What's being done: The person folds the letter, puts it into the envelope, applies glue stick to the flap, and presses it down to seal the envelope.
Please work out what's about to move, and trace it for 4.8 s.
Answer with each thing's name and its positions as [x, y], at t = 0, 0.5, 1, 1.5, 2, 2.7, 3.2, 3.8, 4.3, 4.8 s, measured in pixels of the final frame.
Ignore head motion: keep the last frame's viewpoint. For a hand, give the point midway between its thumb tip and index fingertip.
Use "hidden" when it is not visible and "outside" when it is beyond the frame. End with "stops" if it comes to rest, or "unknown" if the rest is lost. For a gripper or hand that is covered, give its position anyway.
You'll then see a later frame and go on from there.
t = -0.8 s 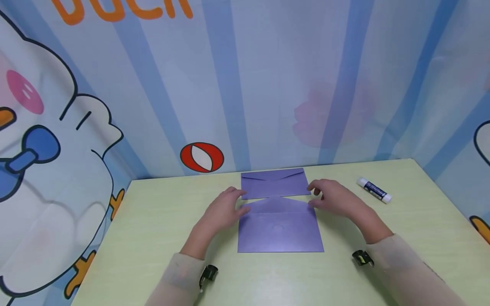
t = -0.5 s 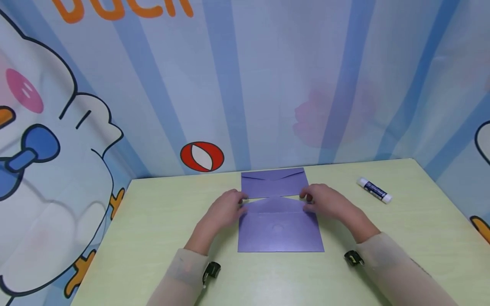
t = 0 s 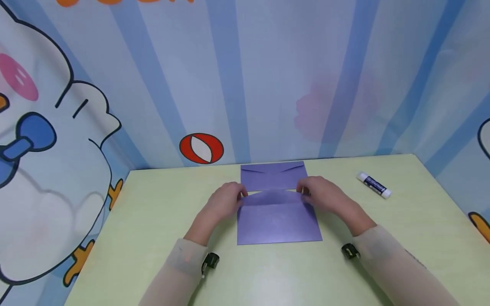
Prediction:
left hand: [244, 196] [243, 197] [244, 202] [243, 205] [253, 209] [257, 210] [267, 210] [265, 211] [250, 219] [248, 216]
right hand: [296, 192] [297, 192] [298, 199] [298, 204] [289, 208] [274, 210] [290, 207] [290, 207] [294, 214] [300, 213]

